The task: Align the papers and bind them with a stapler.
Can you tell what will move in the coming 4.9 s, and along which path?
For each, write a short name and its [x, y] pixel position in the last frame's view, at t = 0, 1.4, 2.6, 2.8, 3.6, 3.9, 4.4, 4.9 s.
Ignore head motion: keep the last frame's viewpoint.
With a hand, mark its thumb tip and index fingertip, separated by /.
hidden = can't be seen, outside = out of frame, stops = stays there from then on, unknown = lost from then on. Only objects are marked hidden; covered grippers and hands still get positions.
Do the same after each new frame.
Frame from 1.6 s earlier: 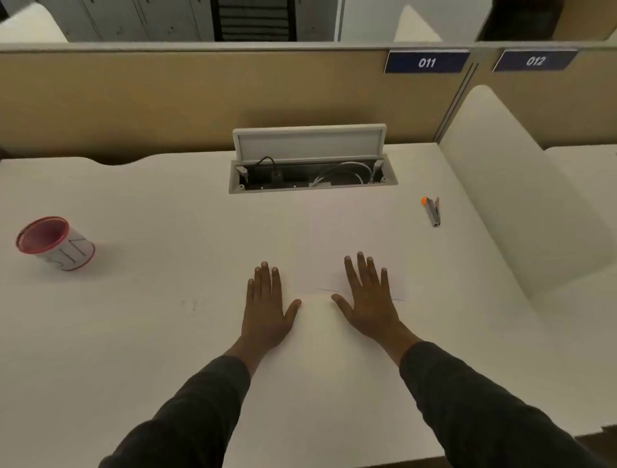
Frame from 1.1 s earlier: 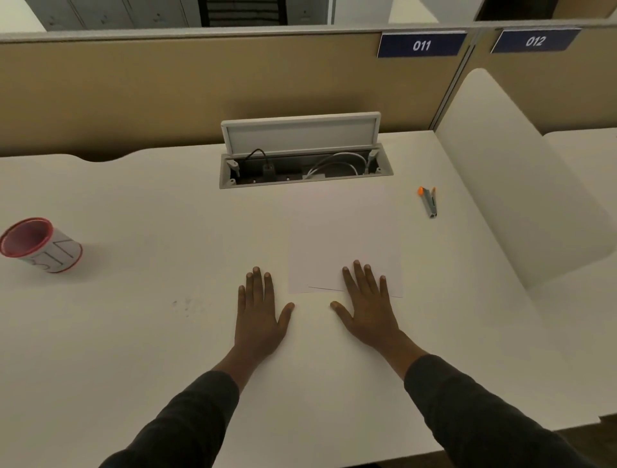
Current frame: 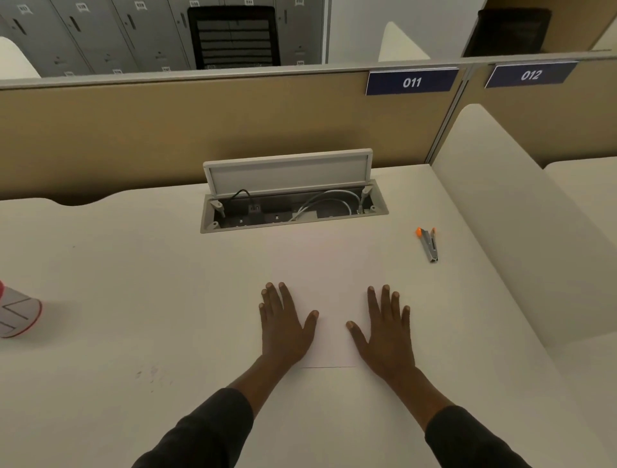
white paper sheets: [330, 297] [325, 343] [326, 275] [324, 272] [322, 276] [323, 276] [325, 275] [338, 294]
left hand: [314, 308]/[277, 282] [302, 324]/[298, 311] [274, 300]/[269, 274] [275, 299]/[272, 273] [258, 266]/[234, 236] [246, 241]/[252, 220] [248, 242]/[255, 224] [260, 223]/[262, 217]
right hand: [352, 321]/[374, 289] [358, 323]/[389, 299] [368, 282]/[371, 258] [368, 281]/[369, 260] [367, 288]/[371, 265] [366, 290]/[370, 265] [376, 279]/[374, 260] [387, 276]/[379, 267]

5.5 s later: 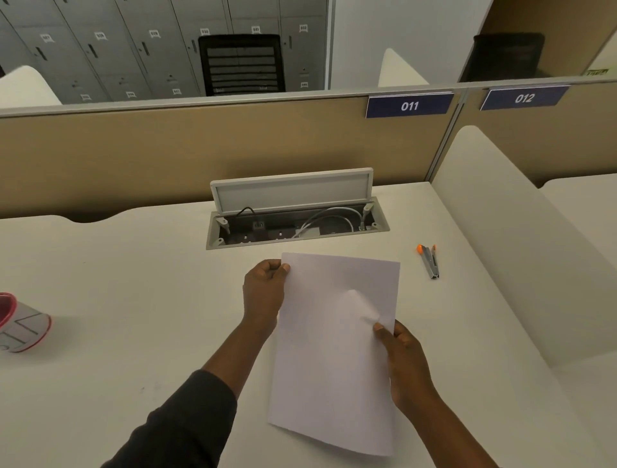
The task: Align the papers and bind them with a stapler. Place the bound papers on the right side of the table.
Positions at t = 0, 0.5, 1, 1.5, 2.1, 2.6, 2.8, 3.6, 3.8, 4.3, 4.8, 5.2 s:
white paper sheets: [335, 347] [329, 337] [334, 338] [317, 349] [317, 358] [315, 358] [316, 357] [318, 355] [321, 351] [320, 353] [338, 355] [347, 360]
small metal stapler with orange tips: [429, 262] [429, 262] [425, 253] [398, 240] [345, 272] [338, 274] [337, 272] [333, 271] [332, 271] [360, 238] [438, 277] [441, 282]
left hand: [284, 264]/[287, 264] [288, 268]/[292, 268] [295, 270]/[300, 272] [305, 271]/[310, 275] [319, 275]/[323, 277] [316, 276]/[318, 278] [316, 275]/[313, 276] [313, 273]/[314, 274] [314, 273]/[313, 274] [308, 275]/[311, 275] [306, 282]/[310, 275] [308, 289]/[309, 283]
right hand: [378, 326]/[372, 316] [393, 278]/[394, 280] [420, 256]/[438, 257] [398, 226]/[379, 238] [328, 289]/[326, 263] [322, 292]/[324, 268] [322, 291]/[324, 267] [320, 288]/[322, 267] [319, 284]/[325, 269] [345, 247]/[352, 233] [424, 277]/[440, 279] [430, 283]/[450, 283]

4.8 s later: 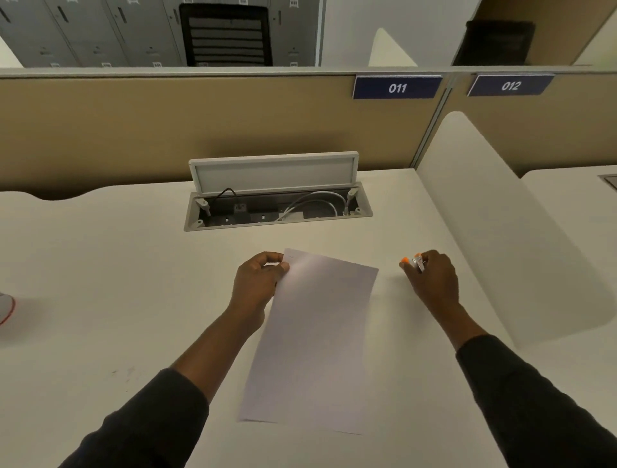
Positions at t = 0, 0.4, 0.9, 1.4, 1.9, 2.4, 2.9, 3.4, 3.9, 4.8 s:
white paper sheets: [314, 338] [324, 342] [321, 331] [318, 298] [298, 318] [291, 312] [298, 284] [340, 324] [334, 300] [331, 288]
small metal stapler with orange tips: [416, 262] [418, 267] [422, 274] stops
left hand: [284, 265]/[288, 258] [287, 272]/[288, 267] [290, 260]/[292, 258] [300, 247]/[287, 214] [251, 285]/[256, 271] [252, 282]/[249, 270] [341, 323]/[332, 279] [292, 320]/[295, 317] [291, 298]/[284, 272] [319, 319]/[297, 280]
right hand: [403, 262]/[419, 264] [409, 268]/[429, 269] [320, 282]/[323, 266] [356, 268]/[344, 268] [371, 244]/[354, 251] [373, 231]/[369, 237] [330, 284]/[319, 273] [366, 276]/[360, 271] [375, 281]/[372, 264] [355, 295]/[364, 267]

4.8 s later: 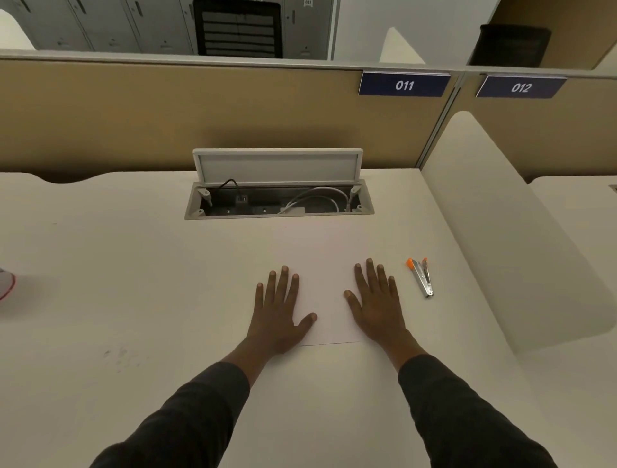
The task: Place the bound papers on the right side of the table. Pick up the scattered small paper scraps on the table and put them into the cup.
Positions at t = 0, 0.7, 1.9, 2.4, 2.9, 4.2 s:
tiny paper scraps: [118, 356] [118, 356] [118, 356] [118, 356] [148, 346] [116, 321]
left hand: [313, 312]/[293, 273] [225, 325]/[223, 307] [54, 388]/[58, 363] [62, 378]/[65, 361] [108, 372]/[118, 369] [77, 331]/[81, 326]
right hand: [350, 290]/[361, 263] [262, 319]/[275, 293] [128, 362]/[109, 342] [128, 351]/[120, 355] [135, 342]/[129, 339] [99, 323]/[99, 318]

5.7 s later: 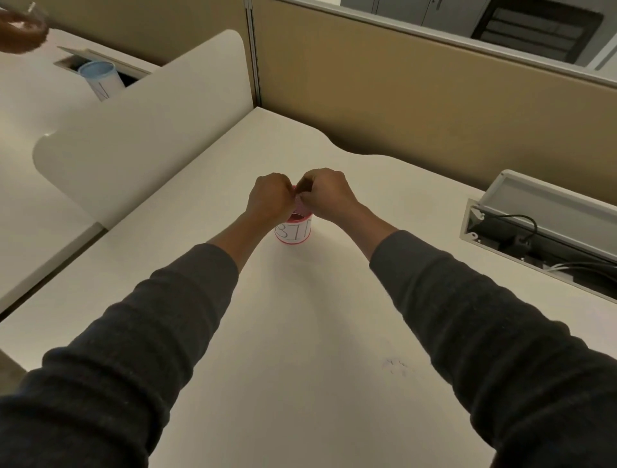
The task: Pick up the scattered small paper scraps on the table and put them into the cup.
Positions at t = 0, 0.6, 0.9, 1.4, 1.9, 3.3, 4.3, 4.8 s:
tiny paper scraps: [296, 193] [393, 358] [393, 358] [393, 358] hidden [383, 296] hidden hidden
left hand: [288, 194]/[287, 195] [385, 382]/[371, 339] [392, 392]/[386, 344] [392, 367]/[393, 354] [377, 364]/[390, 368] [378, 296]/[386, 300] [292, 195]/[280, 194] [291, 196]/[283, 194]
right hand: [301, 194]/[301, 189] [417, 394]/[422, 362] [406, 409]/[430, 369] [412, 379]/[416, 358] [415, 370]/[407, 373] [393, 297]/[387, 297] [292, 192]/[303, 190] [299, 190]/[308, 189]

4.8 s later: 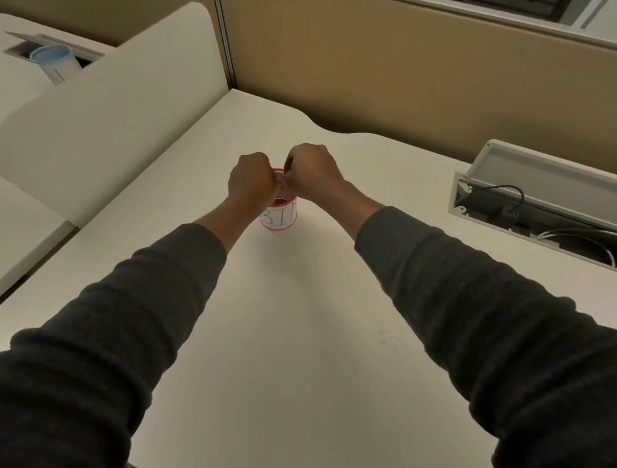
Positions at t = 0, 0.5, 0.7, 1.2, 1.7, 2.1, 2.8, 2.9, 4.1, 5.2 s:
tiny paper scraps: hidden hidden hidden [397, 343] hidden hidden hidden hidden [365, 238] hidden
left hand: [273, 180]/[264, 178] [280, 179]/[271, 162] [336, 244]/[330, 223] [385, 366]/[377, 322] [379, 365]/[385, 330] [379, 378]/[382, 338] [363, 363]/[364, 329] [364, 362]/[364, 329] [384, 356]/[387, 323] [385, 356]/[386, 329]
right hand: [280, 172]/[290, 170] [331, 176]/[322, 179] [398, 267]/[390, 257] [404, 382]/[424, 341] [402, 380]/[409, 337] [392, 384]/[403, 340] [396, 357]/[389, 349] [397, 355]/[389, 345] [369, 240]/[364, 237] [275, 181]/[273, 165]

